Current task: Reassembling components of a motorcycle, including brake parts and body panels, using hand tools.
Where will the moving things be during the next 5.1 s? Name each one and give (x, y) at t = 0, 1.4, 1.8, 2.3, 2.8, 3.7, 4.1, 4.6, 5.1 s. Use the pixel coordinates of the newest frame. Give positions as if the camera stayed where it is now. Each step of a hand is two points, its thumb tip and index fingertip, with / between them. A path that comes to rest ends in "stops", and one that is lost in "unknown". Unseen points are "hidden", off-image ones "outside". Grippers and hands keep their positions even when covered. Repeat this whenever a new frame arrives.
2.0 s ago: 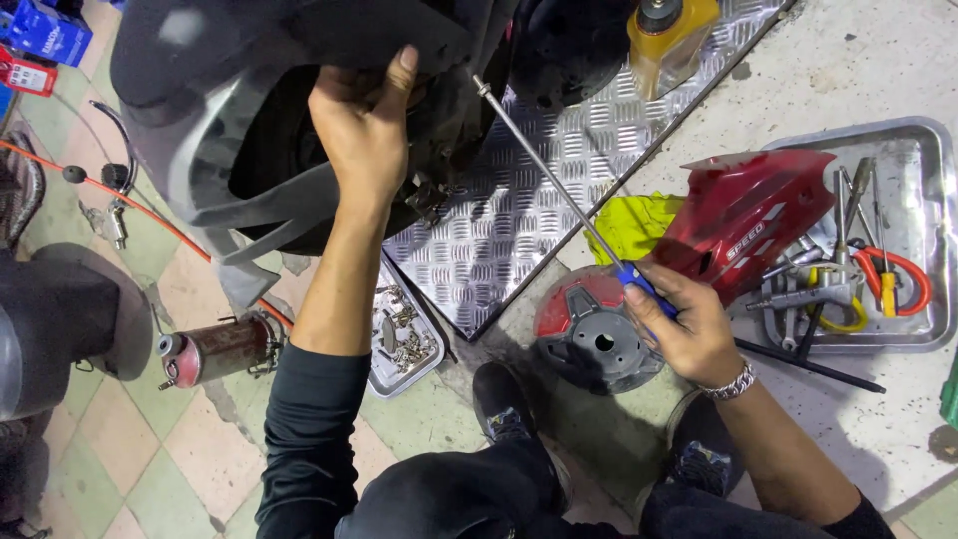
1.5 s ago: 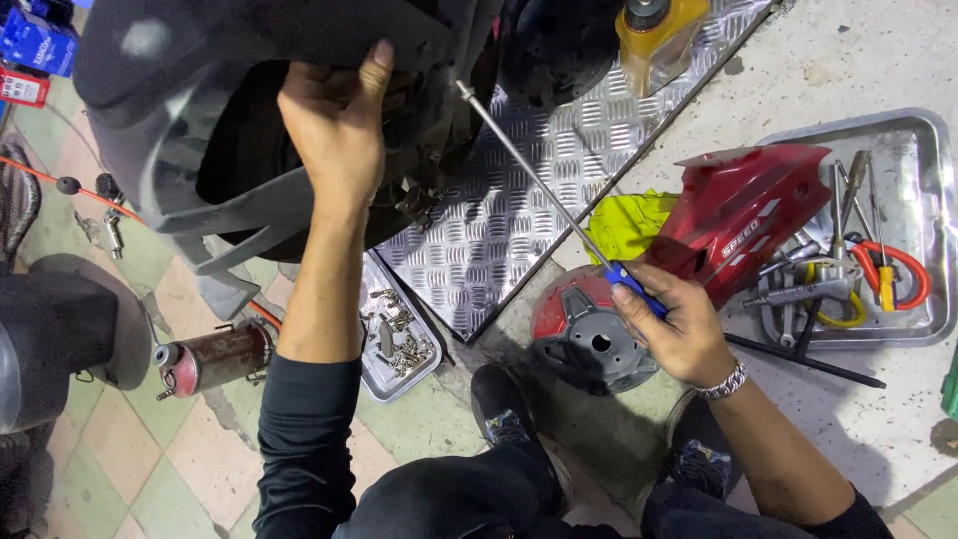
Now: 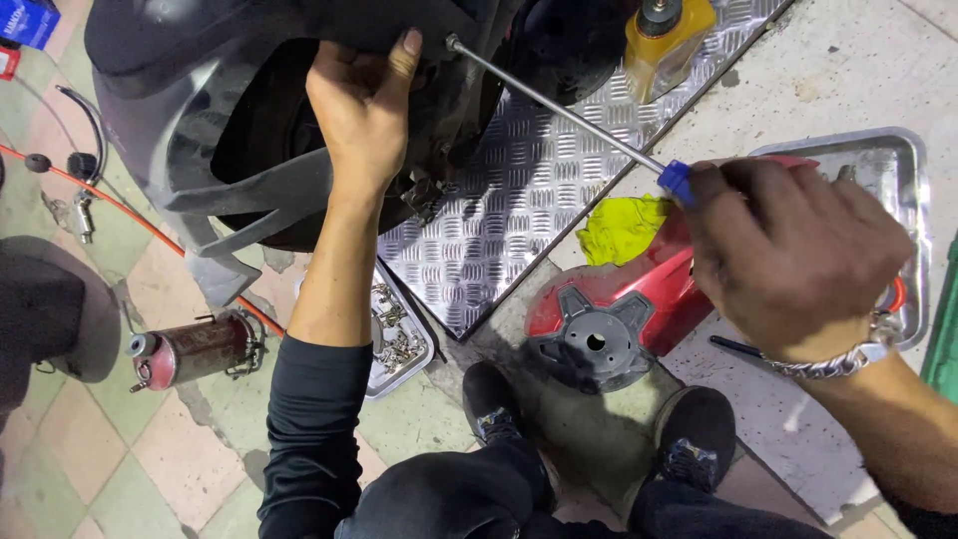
long screwdriver with blue handle: (621, 145) (630, 147) (621, 141) (624, 140) (633, 136) (609, 146) (612, 148) (611, 137) (603, 134)
dark grey plastic motorcycle fender: (225, 90) (223, 99) (220, 105) (221, 110) (220, 107) (223, 108) (224, 114) (230, 131) (241, 150)
left hand: (416, 37)/(385, 60) (418, 29)/(394, 63) (420, 29)/(387, 74) (421, 31)/(390, 71) (423, 29)/(393, 72) (425, 28)/(397, 70) (424, 29)/(390, 70) (379, 189)/(367, 223) (366, 187)/(349, 207)
right hand: (668, 174)/(705, 194) (675, 221)/(708, 188) (674, 225)/(708, 198) (707, 169)/(733, 245) (695, 187)/(740, 196) (679, 199)/(673, 217) (672, 204)/(667, 211) (663, 203)/(670, 181) (659, 210)/(669, 181)

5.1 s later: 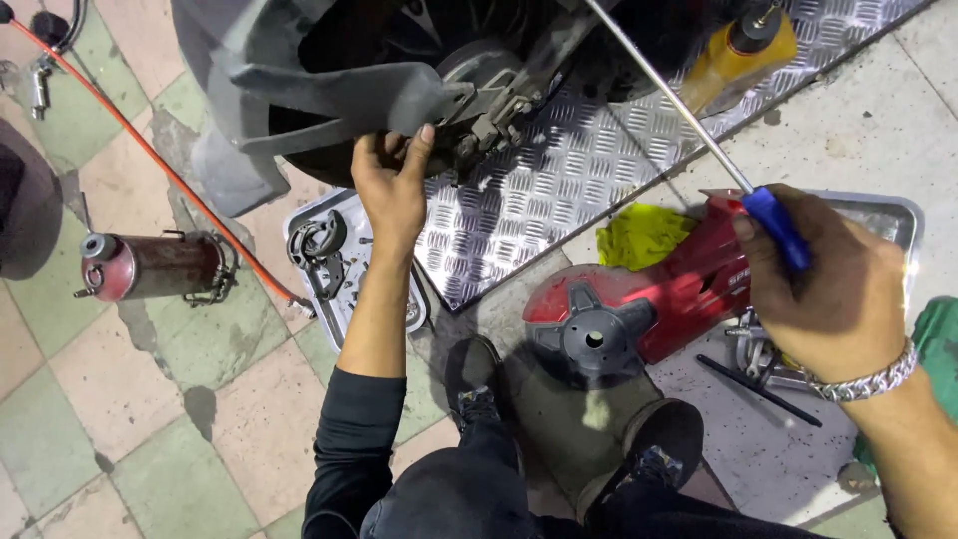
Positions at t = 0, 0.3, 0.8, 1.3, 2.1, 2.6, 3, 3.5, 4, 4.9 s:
long screwdriver with blue handle: (704, 135) (649, 202) (560, 244) (535, 320) (526, 312) (570, 304) (570, 305) (574, 312) (572, 324) (581, 241)
small silver screw: hidden hidden hidden hidden hidden (462, 218) (471, 217) (467, 231) (473, 239) (488, 172)
dark grey plastic motorcycle fender: (299, 52) (299, 57) (334, 129) (311, 122) (311, 122) (311, 122) (311, 122) (311, 122) (311, 122) (310, 102)
left hand: (427, 130)/(402, 147) (429, 129)/(401, 159) (430, 144)/(412, 166) (377, 302)/(383, 313) (393, 289)/(377, 288) (453, 217)/(463, 212) (467, 218)/(469, 211) (470, 227)/(468, 230) (473, 234)/(473, 231) (432, 124)/(413, 138)
right hand: (745, 222)/(755, 196) (691, 270)/(693, 249) (604, 304)/(616, 293) (560, 333)/(560, 323) (558, 333)/(559, 318) (621, 351)/(618, 336) (615, 348)/(613, 335) (620, 359)/(619, 333) (620, 365)/(615, 356) (625, 302)/(627, 288)

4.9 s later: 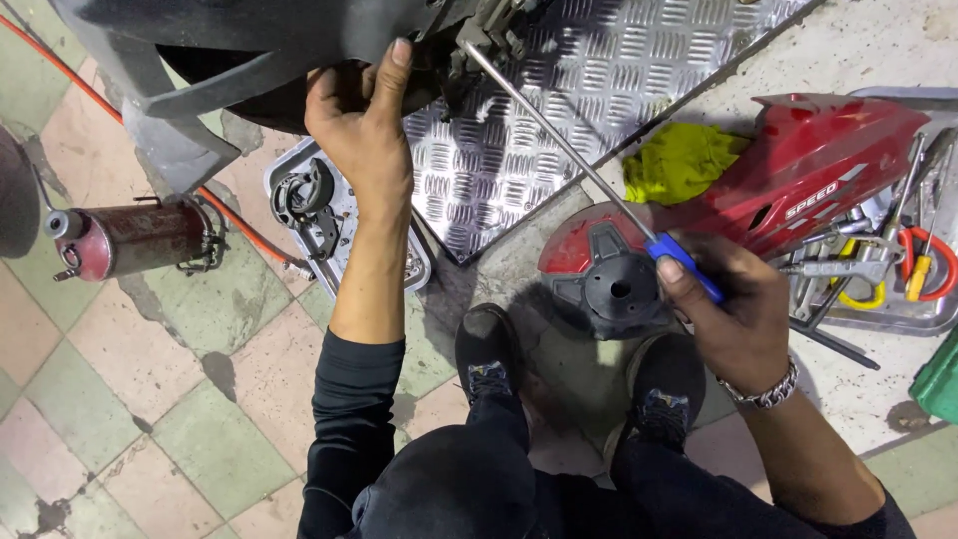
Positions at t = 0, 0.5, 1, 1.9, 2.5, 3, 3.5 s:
long screwdriver with blue handle: (606, 189) (649, 203) (600, 238) (576, 249) (593, 175) (588, 169) (582, 159)
small silver screw: (484, 109) (475, 129) (468, 145) (459, 130) (483, 36) (461, 19) (451, 7)
dark grey plastic motorcycle fender: (239, 30) (263, 46) (263, 46) (263, 46) (254, 34) (237, 26) (232, 23)
left hand: (401, 47)/(380, 70) (524, 151)/(498, 133) (461, 142)/(474, 129) (452, 135)/(477, 120) (414, 60)/(386, 76) (403, 53)/(365, 94) (400, 48)/(367, 99)
right hand: (663, 265)/(665, 246) (683, 274)/(681, 270) (649, 298)/(642, 287) (635, 307)/(619, 299) (658, 267)/(650, 264) (647, 252)/(645, 258) (643, 244)/(633, 228)

